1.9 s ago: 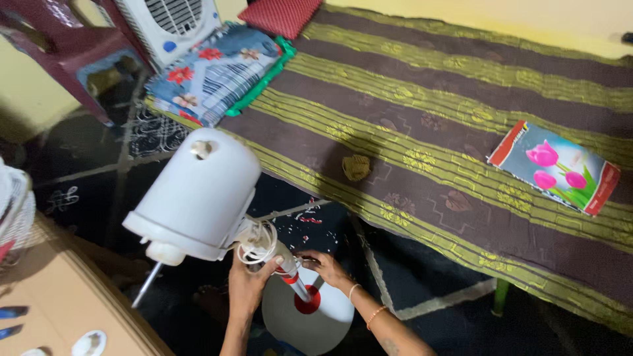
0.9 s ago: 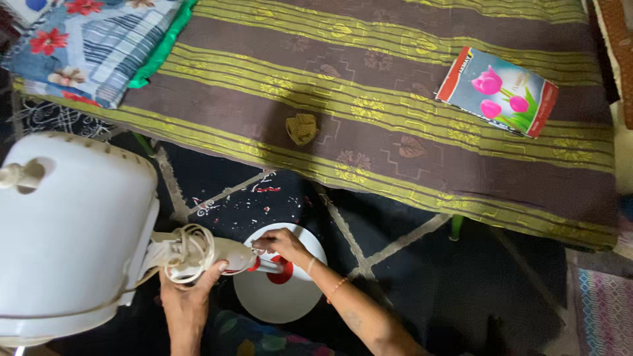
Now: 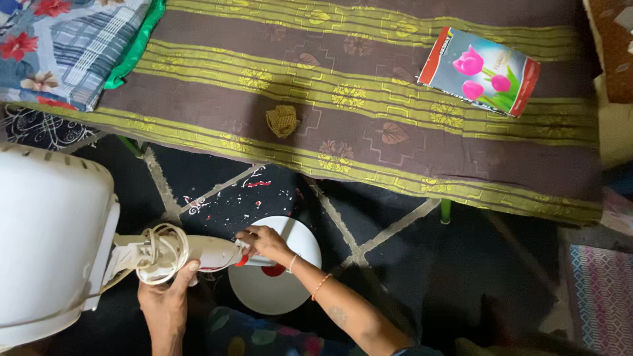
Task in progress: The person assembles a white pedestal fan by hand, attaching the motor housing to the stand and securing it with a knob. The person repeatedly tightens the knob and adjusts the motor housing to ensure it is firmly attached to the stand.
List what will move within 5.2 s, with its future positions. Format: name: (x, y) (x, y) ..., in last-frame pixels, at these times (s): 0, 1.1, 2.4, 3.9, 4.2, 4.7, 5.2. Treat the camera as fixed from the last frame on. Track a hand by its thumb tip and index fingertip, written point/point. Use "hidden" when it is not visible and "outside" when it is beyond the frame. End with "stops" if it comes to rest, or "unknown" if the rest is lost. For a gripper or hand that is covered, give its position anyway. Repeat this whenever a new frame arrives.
white fan motor housing with neck: (54, 247) (45, 246) (39, 238) (61, 226) (61, 226) (62, 224) (52, 225)
small white tightening knob: (242, 244) (247, 241) (249, 243) (255, 242) (256, 244) (249, 244) (247, 239)
right hand: (241, 236)/(240, 237) (246, 244)/(242, 239) (250, 238)/(249, 245) (251, 233)/(258, 246) (259, 249)/(251, 242) (259, 242)/(253, 236) (241, 232)/(241, 229)

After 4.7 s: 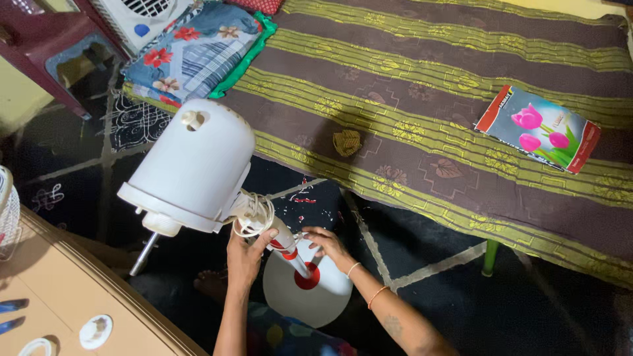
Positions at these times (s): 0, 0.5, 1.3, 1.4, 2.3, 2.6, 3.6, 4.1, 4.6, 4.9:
white fan motor housing with neck: (193, 173) (188, 172) (190, 173) (190, 173) (189, 173) (188, 175) (168, 184) (170, 178) (177, 174) (178, 172)
right hand: (310, 236)/(304, 231) (294, 226)/(292, 225) (304, 235)/(301, 232) (303, 232)/(300, 230) (300, 224)/(296, 228) (301, 233)/(299, 230) (293, 224)/(293, 232) (294, 222)/(292, 226) (292, 226)/(290, 221) (297, 233)/(292, 225)

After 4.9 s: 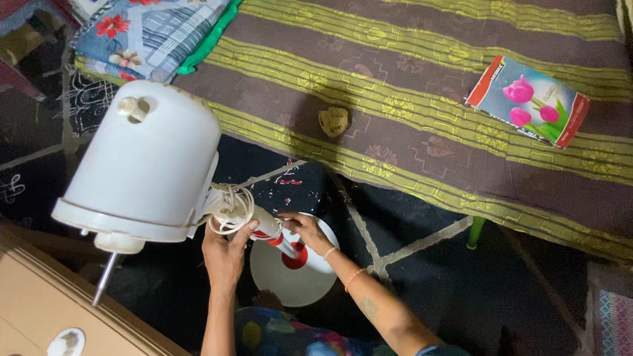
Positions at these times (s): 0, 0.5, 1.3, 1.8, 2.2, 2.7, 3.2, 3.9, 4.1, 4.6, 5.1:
white fan motor housing with neck: (144, 168) (151, 166) (135, 179) (128, 186) (133, 189) (132, 184) (135, 177) (172, 171) (203, 157) (212, 155) (221, 148)
left hand: (254, 223)/(236, 209) (256, 223)/(238, 209) (251, 230)/(232, 214) (249, 232)/(231, 216) (252, 230)/(231, 214) (250, 229)/(235, 213) (252, 227)/(233, 212) (255, 231)/(245, 212) (259, 240)/(255, 212) (251, 250)/(249, 215) (250, 250)/(248, 215)
right hand: (284, 224)/(279, 216) (289, 227)/(282, 216) (286, 227)/(279, 219) (276, 213)/(277, 222) (278, 216)/(277, 212) (281, 216)/(279, 215) (295, 247)/(278, 223) (273, 253)/(283, 236) (277, 265)/(287, 247) (275, 273)/(292, 245) (286, 267)/(290, 257)

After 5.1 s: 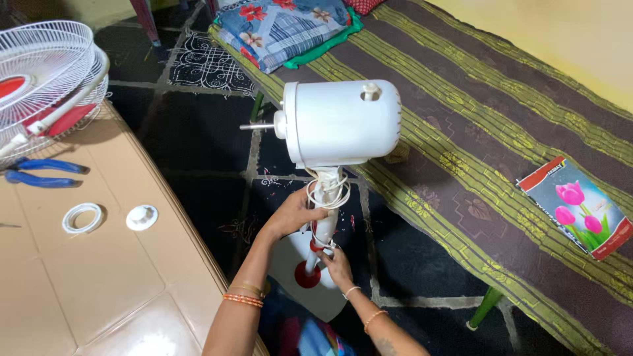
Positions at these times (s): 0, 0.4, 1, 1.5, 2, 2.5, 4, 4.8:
white fan motor housing with neck: (339, 129) (345, 131) (369, 133) (368, 134) (359, 160) (320, 154) (354, 133) (348, 157)
left hand: (326, 213)/(332, 187) (328, 216)/(330, 189) (334, 214)/(304, 181) (340, 210)/(313, 188) (332, 230)/(328, 194) (341, 224)/(319, 205) (338, 227)/(312, 205) (333, 231)/(331, 201)
right hand: (316, 254)/(320, 248) (326, 237)/(329, 202) (317, 222)/(341, 211) (320, 237)/(343, 219) (325, 244)/(321, 215) (307, 241)/(319, 226) (319, 221)/(342, 209) (334, 238)/(325, 213)

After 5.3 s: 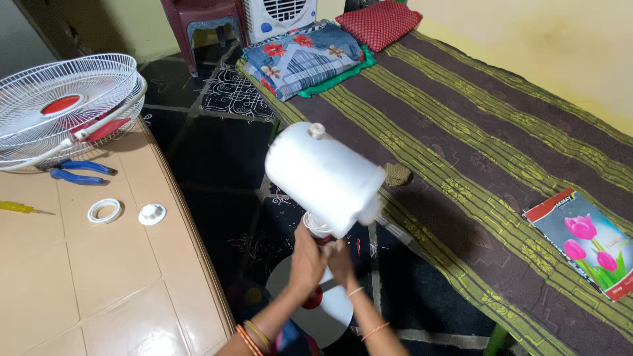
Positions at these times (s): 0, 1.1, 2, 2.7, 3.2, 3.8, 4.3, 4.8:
white fan motor housing with neck: (324, 181) (321, 150) (355, 164) (337, 177) (314, 171) (321, 150) (337, 147) (354, 167)
left hand: (332, 243)/(307, 218) (322, 238)/(317, 205) (333, 234)/(312, 208) (317, 239)/(307, 206) (348, 234)/(324, 220) (321, 239)/(329, 223) (325, 233)/(301, 210) (345, 226)/(313, 200)
right hand: (315, 252)/(327, 237) (325, 250)/(321, 215) (335, 248)/(338, 232) (314, 250)/(323, 225) (292, 280)/(303, 250) (328, 261)/(323, 225) (315, 253)/(323, 226) (293, 265)/(311, 244)

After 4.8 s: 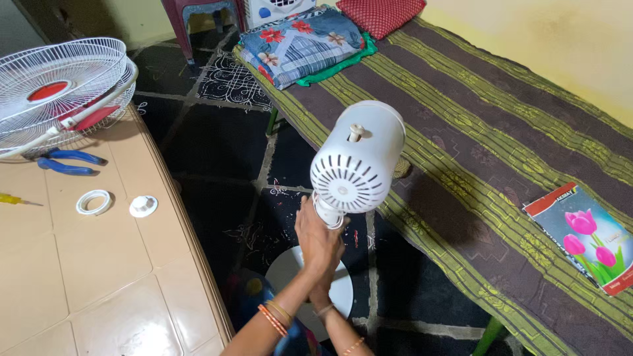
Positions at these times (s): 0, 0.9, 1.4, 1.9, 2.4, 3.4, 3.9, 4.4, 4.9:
white fan motor housing with neck: (358, 160) (353, 178) (322, 181) (315, 157) (327, 155) (324, 153) (326, 149) (345, 143) (347, 145)
left hand: (348, 221)/(315, 194) (334, 237)/(325, 197) (354, 240)/(346, 234) (348, 231)/(328, 210) (335, 246)/(335, 219) (333, 244)/(334, 217) (333, 240)/(334, 213) (339, 241)/(332, 201) (341, 244)/(334, 202)
right hand: (294, 259)/(313, 238) (323, 249)/(324, 223) (317, 257)/(315, 253) (336, 267)/(353, 239) (337, 261)/(338, 255) (338, 252)/(335, 246) (340, 252)/(335, 254) (319, 267)/(325, 261) (337, 269)/(342, 254)

